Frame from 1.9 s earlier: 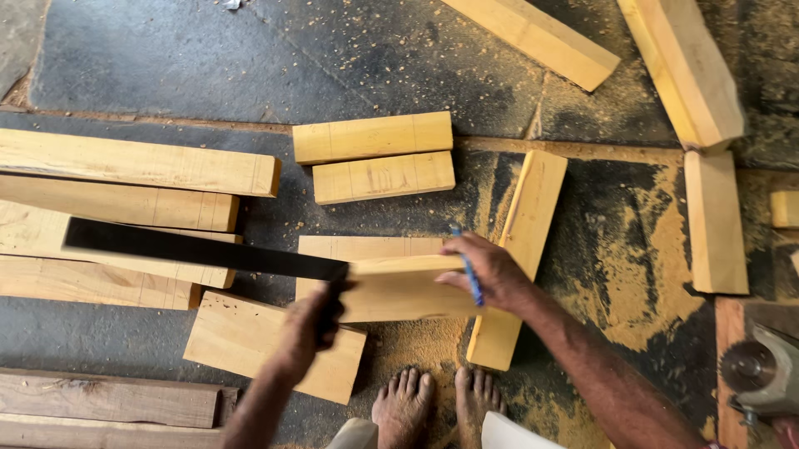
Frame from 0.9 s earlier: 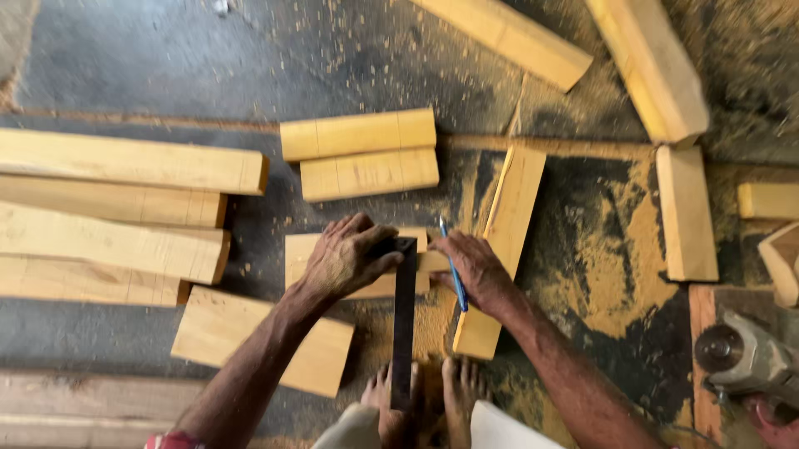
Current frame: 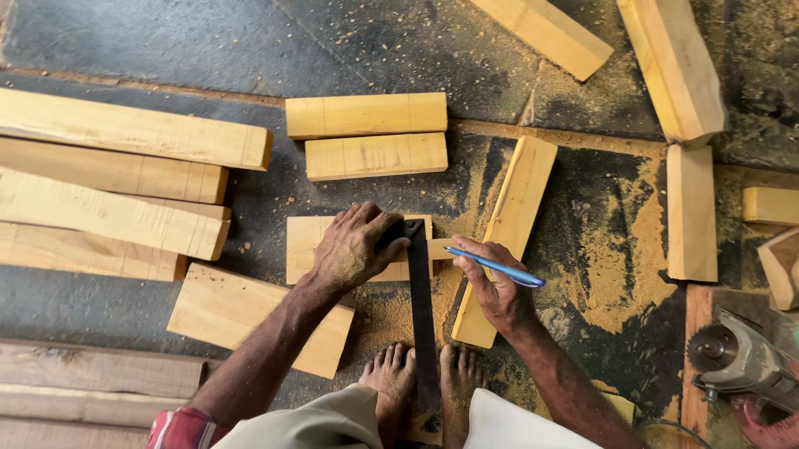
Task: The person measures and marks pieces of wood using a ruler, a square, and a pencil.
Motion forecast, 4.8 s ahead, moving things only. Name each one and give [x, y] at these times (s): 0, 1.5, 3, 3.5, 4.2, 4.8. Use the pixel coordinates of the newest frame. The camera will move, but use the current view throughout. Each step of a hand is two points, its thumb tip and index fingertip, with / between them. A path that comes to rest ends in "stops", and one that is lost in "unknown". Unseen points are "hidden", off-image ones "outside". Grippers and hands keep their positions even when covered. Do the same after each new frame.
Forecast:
black try square: [421, 297] [453, 252] [452, 260] [417, 293] [395, 262] [394, 262]
blue pen: [496, 267] [474, 310] [479, 326] [497, 301] [458, 285] [453, 280]
short wide wooden board with a crack: [393, 252] [407, 260] [378, 254] [374, 264] stops
left hand: [406, 246]/[398, 218] [432, 236]/[421, 204] [402, 262]/[388, 230] [379, 251]/[385, 226] [383, 249]/[359, 233] [383, 245]/[362, 228]
right hand: [467, 264]/[460, 246] [454, 305]/[482, 260] [463, 317]/[472, 274] [475, 280]/[468, 258] [445, 282]/[438, 269] [437, 276]/[431, 255]

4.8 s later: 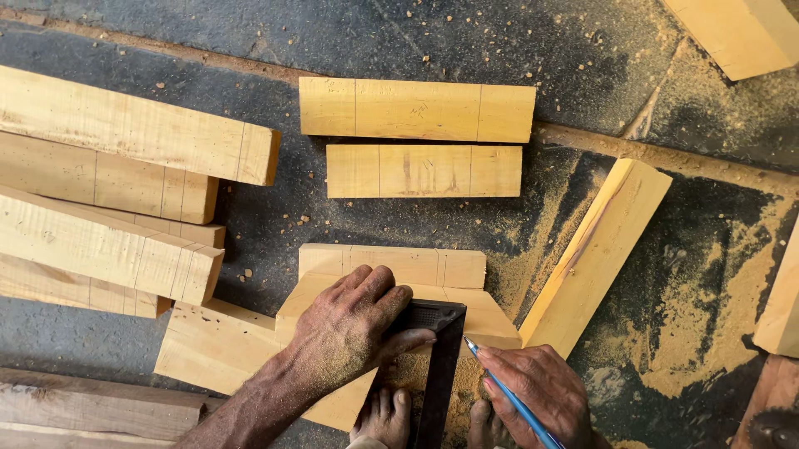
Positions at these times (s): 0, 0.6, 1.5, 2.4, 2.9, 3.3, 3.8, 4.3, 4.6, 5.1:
black try square: [442, 372] [442, 377] [446, 396] [712, 400] outside [671, 432] [649, 398] [655, 386] [646, 368] [651, 360]
blue pen: [516, 399] [524, 418] [524, 435] outside outside outside [625, 441] [623, 420] [622, 409] [634, 395]
short wide wooden board with a crack: [397, 314] [397, 318] [399, 310] [412, 293] stops
left hand: [426, 339]/[399, 305] [427, 334]/[397, 303] [429, 337]/[400, 303] outside/[365, 413] [414, 422]/[415, 402] [411, 417]/[410, 392] [401, 411]/[398, 383] [401, 429]/[396, 393] [410, 426]/[404, 389] outside/[372, 436]
right hand: [491, 379]/[487, 352] [488, 391]/[482, 366] [482, 404]/[475, 381] [666, 442]/[649, 415] outside/[693, 444] outside/[677, 436] [605, 418]/[657, 408] [605, 400]/[653, 392] [603, 387]/[650, 379] [617, 377]/[653, 376]

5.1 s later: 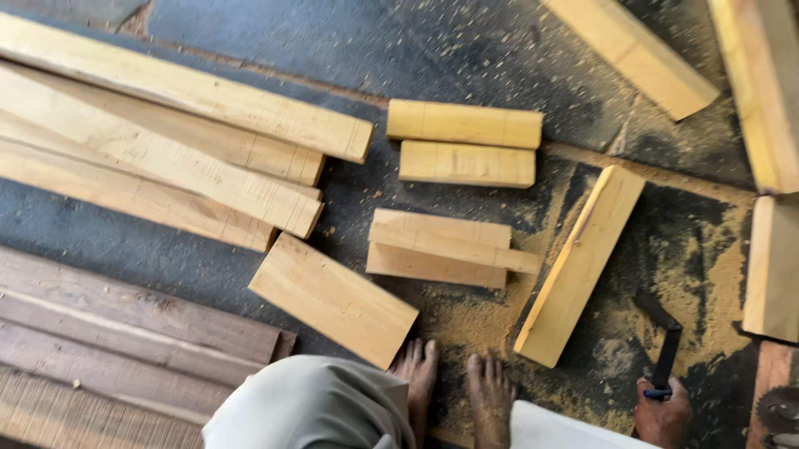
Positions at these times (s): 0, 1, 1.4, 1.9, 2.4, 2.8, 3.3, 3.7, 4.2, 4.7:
black try square: [668, 355] [622, 297] [611, 283] [474, 214] [445, 239] [444, 235] [442, 233] [446, 236] [458, 244] [504, 211]
blue pen: [658, 393] [615, 344] [609, 338] [493, 261] [502, 241] [493, 241] [483, 238] [485, 236] [491, 303] [528, 272]
short wide wooden board with a crack: [452, 246] [435, 260] [446, 241] [427, 227] [417, 243] [417, 243] [416, 242] [418, 241] [428, 237] [457, 232]
left hand: [414, 387]/[413, 338] [407, 280]/[416, 246] [422, 248]/[425, 225] [435, 201]/[424, 173] [419, 215]/[419, 189] [416, 219]/[417, 194] [414, 218]/[417, 190] [416, 216]/[419, 190] [426, 207]/[427, 183] [454, 193]/[456, 155]
right hand: [638, 372]/[674, 375] [603, 328]/[629, 314] [591, 321]/[619, 302] [477, 253]/[492, 220] [483, 231]/[480, 215] [475, 234]/[473, 220] [465, 233]/[463, 215] [466, 228]/[465, 211] [478, 286]/[473, 261] [504, 269]/[531, 230]

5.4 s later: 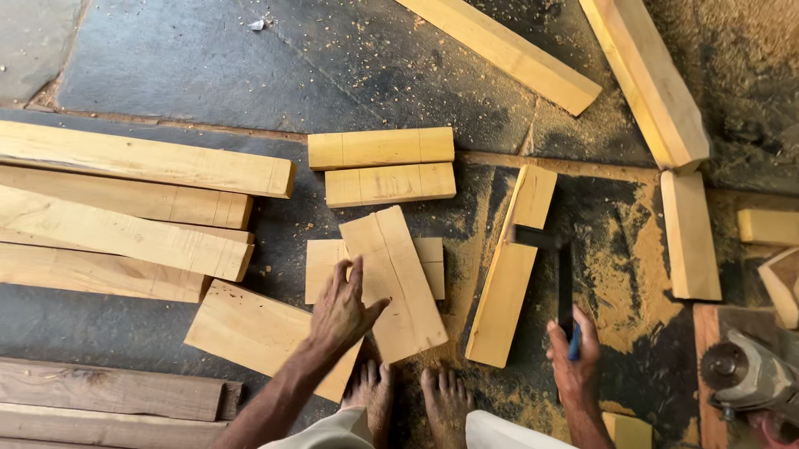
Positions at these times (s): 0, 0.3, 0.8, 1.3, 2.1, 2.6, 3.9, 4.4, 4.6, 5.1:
black try square: [564, 281] [511, 278] [468, 272] [394, 267] [412, 240] stops
blue pen: [574, 339] [534, 339] [506, 319] [468, 312] [455, 286] [478, 305] [452, 305] [449, 290] [444, 231] [441, 313]
short wide wooden board with a crack: [393, 284] [393, 282] [419, 270] [408, 272] [387, 261] stops
left hand: [391, 308]/[357, 255] [378, 347]/[427, 290] [426, 259]/[415, 235] [369, 339]/[404, 309] [392, 319]/[418, 283] [387, 321]/[416, 283] [389, 316]/[416, 278] stops
right hand: [551, 324]/[572, 305] [516, 331]/[533, 302] [486, 316]/[495, 280] [461, 318]/[468, 274] [446, 295]/[450, 255] [458, 301]/[454, 286] [435, 302]/[431, 287] [435, 291]/[432, 282] [429, 239]/[428, 233] [430, 303]/[425, 285]

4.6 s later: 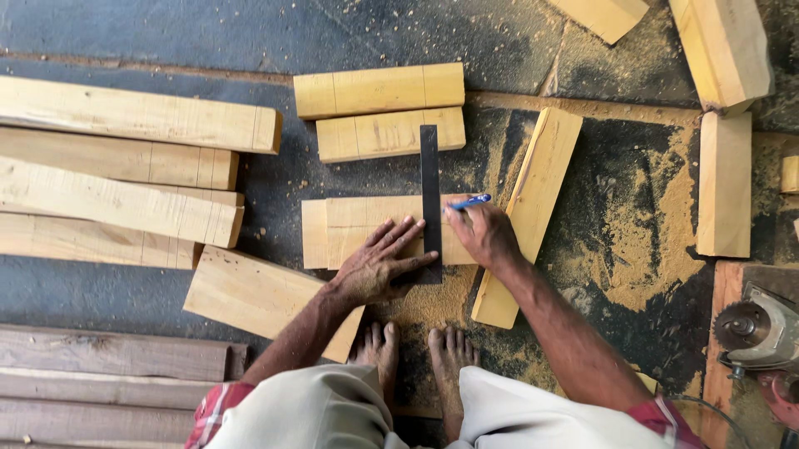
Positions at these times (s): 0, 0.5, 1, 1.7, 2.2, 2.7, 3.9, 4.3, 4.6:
black try square: [431, 207] [432, 209] [358, 187] [452, 241] [454, 235] stops
blue pen: [468, 202] [462, 293] [548, 311] [500, 282] [484, 279] [477, 273] [471, 250] [467, 256] [469, 240]
short wide wooden board with a crack: [402, 231] [406, 232] [401, 256] [401, 226] stops
left hand: [409, 291]/[437, 254] [411, 295]/[440, 257] [304, 236]/[317, 228] [430, 189]/[424, 172] [435, 191]/[430, 171] stops
right hand: [451, 211]/[451, 203] [451, 281]/[446, 262] [531, 296]/[521, 277] [490, 271]/[485, 250] [463, 269]/[462, 254] [458, 263]/[458, 245] [457, 241]/[455, 230] [456, 247]/[455, 230] [455, 229]/[454, 218]

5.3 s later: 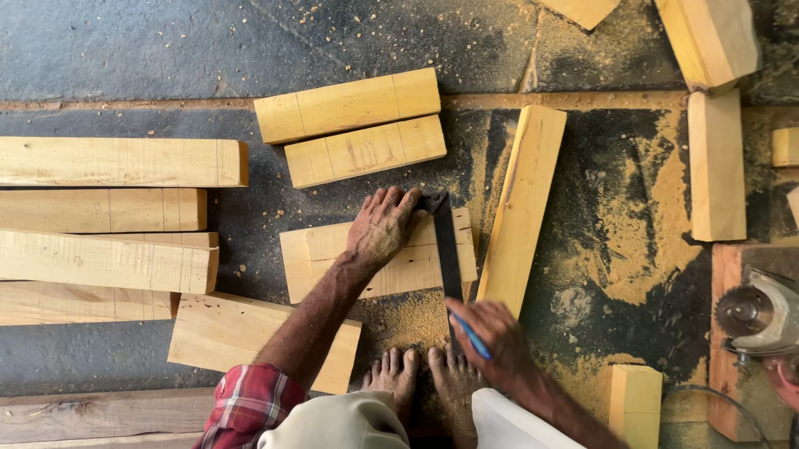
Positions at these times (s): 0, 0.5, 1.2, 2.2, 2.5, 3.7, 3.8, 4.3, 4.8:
black try square: [448, 259] [500, 218] [566, 259] [464, 276] stops
blue pen: [468, 333] [518, 285] [578, 323] [498, 318] [491, 326] [487, 284] [486, 259] [486, 274] [500, 352]
short wide wooden board with a crack: [391, 254] [394, 271] [401, 269] [415, 259] stops
left hand: [422, 214]/[415, 194] [457, 188]/[436, 150] [388, 297]/[365, 236] [445, 227]/[451, 204] [445, 226]/[450, 200] [447, 226]/[451, 200] [448, 226]/[452, 200] [449, 227]/[452, 202] [445, 219]/[453, 198]
right hand: [456, 320]/[450, 302] [491, 270]/[514, 234] [559, 304]/[580, 278] [478, 319]/[495, 278] [486, 312]/[488, 282] [470, 287]/[470, 274] [469, 261]/[470, 250] [470, 261]/[469, 242] [487, 330]/[478, 312]

